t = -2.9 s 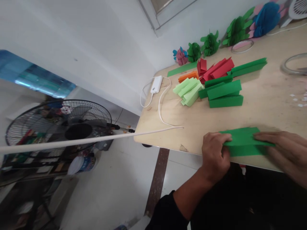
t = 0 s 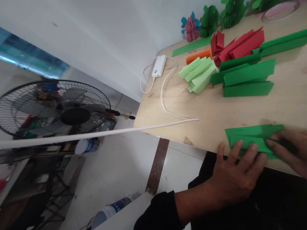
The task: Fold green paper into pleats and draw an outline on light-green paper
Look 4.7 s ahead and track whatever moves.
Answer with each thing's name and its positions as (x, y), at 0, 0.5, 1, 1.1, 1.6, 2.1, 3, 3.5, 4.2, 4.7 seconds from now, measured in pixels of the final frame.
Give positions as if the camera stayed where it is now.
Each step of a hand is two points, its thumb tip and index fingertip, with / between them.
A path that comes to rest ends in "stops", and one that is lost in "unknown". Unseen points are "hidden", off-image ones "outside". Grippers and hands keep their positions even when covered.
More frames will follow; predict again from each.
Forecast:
first green paper strip: (252, 144) (252, 144) (252, 145) (252, 145) (260, 147) (260, 147) (257, 146) (256, 146) (255, 146) (258, 148)
left hand: (255, 173)/(262, 157) (255, 174)/(263, 156) (255, 171)/(264, 154) (255, 170)/(264, 153) (254, 168)/(261, 152) (252, 167)/(261, 152) (254, 168)/(261, 151) (253, 167)/(260, 150) stops

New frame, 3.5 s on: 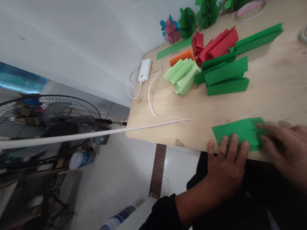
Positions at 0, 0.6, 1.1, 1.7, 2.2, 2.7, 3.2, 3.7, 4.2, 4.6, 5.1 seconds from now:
first green paper strip: (242, 140) (240, 140) (243, 142) (243, 143) (243, 145) (243, 145) (239, 123) (240, 108) (237, 103) (231, 96) (231, 96)
second green paper strip: (238, 127) (238, 127) (238, 127) (238, 127) (238, 127) (238, 127) (238, 127) (244, 135) (241, 133) (240, 135) (235, 135)
left hand: (242, 160)/(246, 144) (240, 160)/(246, 144) (240, 159)/(245, 144) (241, 160)/(245, 144) (218, 160)/(220, 144) (230, 153)/(231, 140) (220, 126)/(221, 120) (223, 132)/(226, 119) (220, 110)/(218, 108) (229, 136)/(225, 121) (231, 160)/(229, 137)

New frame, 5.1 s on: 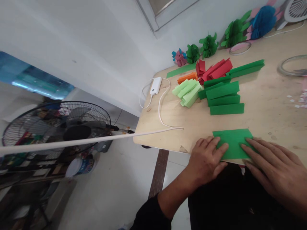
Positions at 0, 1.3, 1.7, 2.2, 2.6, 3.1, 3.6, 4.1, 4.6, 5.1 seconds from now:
second green paper strip: (234, 144) (237, 139) (238, 139) (240, 140) (241, 139) (238, 157) (237, 154) (236, 151) stops
left hand: (230, 165)/(227, 144) (218, 137)/(217, 128) (219, 139)/(219, 131) (222, 141)/(222, 133) (222, 141)/(222, 132) (224, 164)/(233, 162) (225, 164)/(233, 159) (220, 154)/(217, 143) (243, 180)/(245, 163) (243, 179)/(242, 159)
right hand: (250, 171)/(242, 151) (256, 143)/(253, 135) unknown

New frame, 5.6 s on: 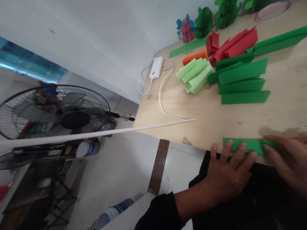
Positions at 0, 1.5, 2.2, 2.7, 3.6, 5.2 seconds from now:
left hand: (247, 172)/(253, 154) (246, 171)/(252, 153) (243, 167)/(252, 154) (242, 168)/(251, 154) (243, 167)/(251, 153) (233, 165)/(234, 144)
right hand: (267, 149)/(265, 136) (266, 145)/(264, 132) (272, 154)/(273, 139) (268, 183)/(262, 160) (285, 178)/(284, 158) (266, 178)/(268, 153)

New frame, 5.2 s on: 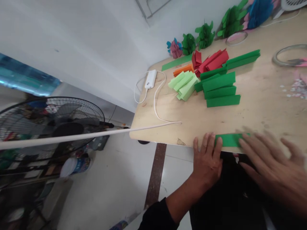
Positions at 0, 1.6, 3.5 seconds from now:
first green paper strip: (224, 101) (224, 101) (215, 94)
second green paper strip: (232, 140) (224, 107) (216, 100)
left hand: (222, 159)/(220, 139) (212, 111)/(199, 90) (211, 90)/(196, 74)
right hand: (244, 162)/(241, 141) (235, 110)/(238, 99) (217, 85)/(223, 76)

